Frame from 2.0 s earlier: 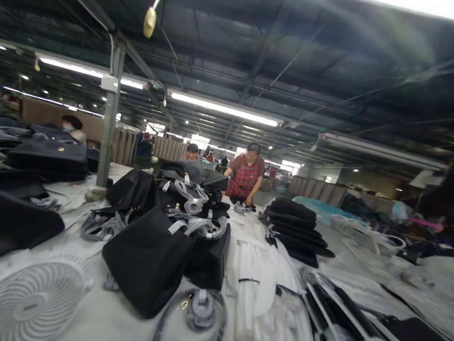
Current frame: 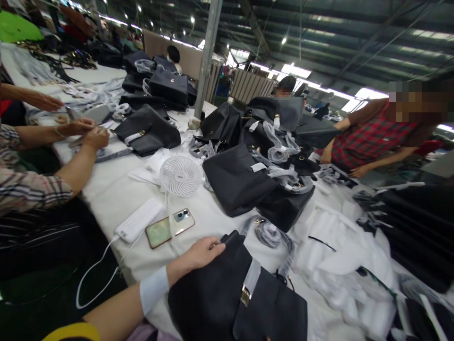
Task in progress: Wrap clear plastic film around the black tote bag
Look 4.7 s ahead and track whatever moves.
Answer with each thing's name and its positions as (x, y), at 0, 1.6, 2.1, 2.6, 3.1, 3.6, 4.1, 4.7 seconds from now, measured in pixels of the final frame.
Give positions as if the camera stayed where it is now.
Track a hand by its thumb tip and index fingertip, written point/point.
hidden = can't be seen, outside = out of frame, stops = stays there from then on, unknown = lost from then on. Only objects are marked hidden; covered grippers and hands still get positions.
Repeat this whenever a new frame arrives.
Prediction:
black tote bag: (238, 298) (241, 306) (245, 299) (245, 299) (245, 299) (244, 300) (244, 305) (245, 298)
white foam sheet: hidden hidden hidden (363, 249) (208, 224) (189, 219) (207, 231) (225, 245)
left hand: (225, 248)/(221, 252) (206, 279)/(210, 256) (210, 284)/(222, 269) (212, 283)/(223, 268) (206, 246)/(208, 240) (188, 246)/(187, 243) (194, 263)/(185, 266) (194, 275)/(194, 276)

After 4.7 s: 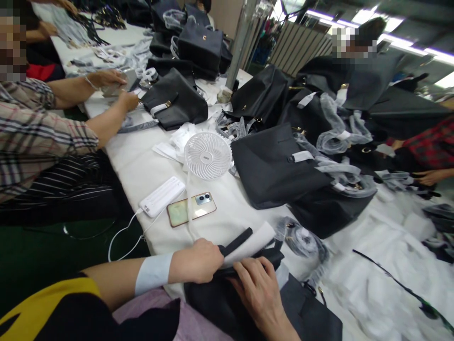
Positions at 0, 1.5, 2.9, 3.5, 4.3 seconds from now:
black tote bag: (262, 298) (272, 332) hidden hidden hidden
clear plastic film strip: (190, 216) (190, 216) outside outside outside
left hand: (212, 267)/(212, 266) (209, 263)/(206, 266) outside stops
right hand: (234, 271)/(232, 262) (238, 248)/(240, 232) outside outside outside

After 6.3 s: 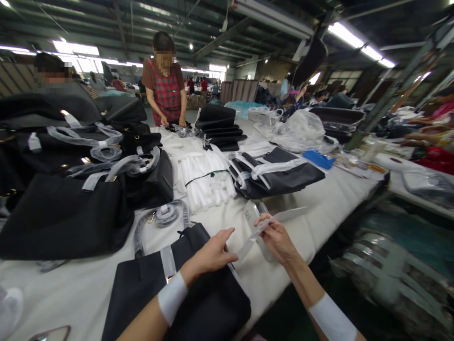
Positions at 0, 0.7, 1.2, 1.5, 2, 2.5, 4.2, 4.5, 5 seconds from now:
clear plastic film strip: (259, 230) (257, 229) (256, 232) (259, 231) (262, 227) (261, 225) (192, 278) (182, 291) (187, 295)
left hand: (236, 256)/(236, 236) (234, 248)/(235, 251) (237, 250)/(236, 254) (243, 257)/(241, 251) (241, 256)/(239, 258) (240, 256)/(238, 257) (205, 294)/(203, 293) (171, 327)/(168, 300) (164, 331)/(169, 315)
right hand: (260, 222)/(260, 222) (274, 217)/(270, 219) (245, 232)/(251, 241) (253, 228)/(254, 226) unknown

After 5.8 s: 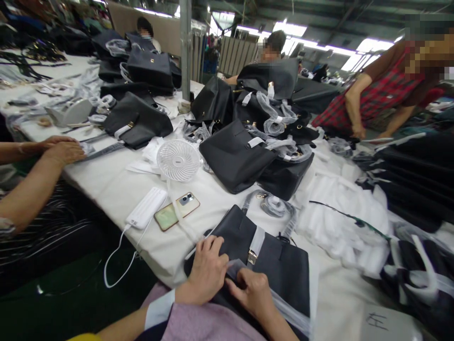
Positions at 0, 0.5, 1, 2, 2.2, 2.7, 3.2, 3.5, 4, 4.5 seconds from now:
clear plastic film strip: (262, 294) (258, 284) (257, 285) (203, 241) (215, 250) (245, 274) (247, 277) (250, 281) (255, 285) (255, 284)
left hand: (228, 261)/(226, 263) (222, 254)/(222, 255) (222, 253)/(222, 256) (197, 226)/(204, 224) (219, 250)/(229, 235) (232, 270)/(245, 244) (244, 273)/(246, 243) (242, 276)/(247, 248) (239, 275)/(248, 250) (238, 275)/(249, 251)
right hand: (229, 277)/(238, 286) (234, 268)/(238, 282) (229, 262)/(223, 256) (228, 262)/(225, 254) (228, 262)/(224, 251) unknown

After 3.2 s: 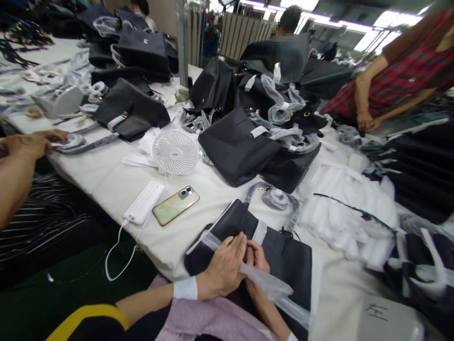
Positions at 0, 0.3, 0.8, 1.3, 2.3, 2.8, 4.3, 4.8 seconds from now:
clear plastic film strip: (248, 272) (251, 275) (256, 280) (256, 279) (255, 282) (254, 283) (250, 279) (251, 278)
left hand: (245, 267)/(248, 238) (243, 270)/(249, 243) (240, 268)/(250, 245) (239, 268)/(251, 245) (251, 282)/(258, 252) (256, 295)/(265, 264) (244, 291)/(266, 285) unknown
right hand: (251, 247)/(249, 240) (299, 265)/(288, 257) (293, 314)/(285, 311) (294, 308)/(283, 308) (310, 325)/(298, 306) (300, 313)/(297, 297) (304, 319)/(298, 302) unknown

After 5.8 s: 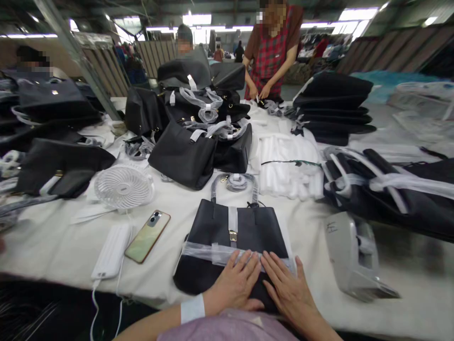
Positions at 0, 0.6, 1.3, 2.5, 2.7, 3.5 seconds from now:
left hand: (265, 309)/(263, 263) (269, 317)/(266, 264) (265, 313)/(269, 273) (268, 316)/(270, 272) stops
right hand: (268, 278)/(260, 259) (269, 278)/(265, 257) (385, 272)/(373, 279) (393, 319)/(391, 326) unknown

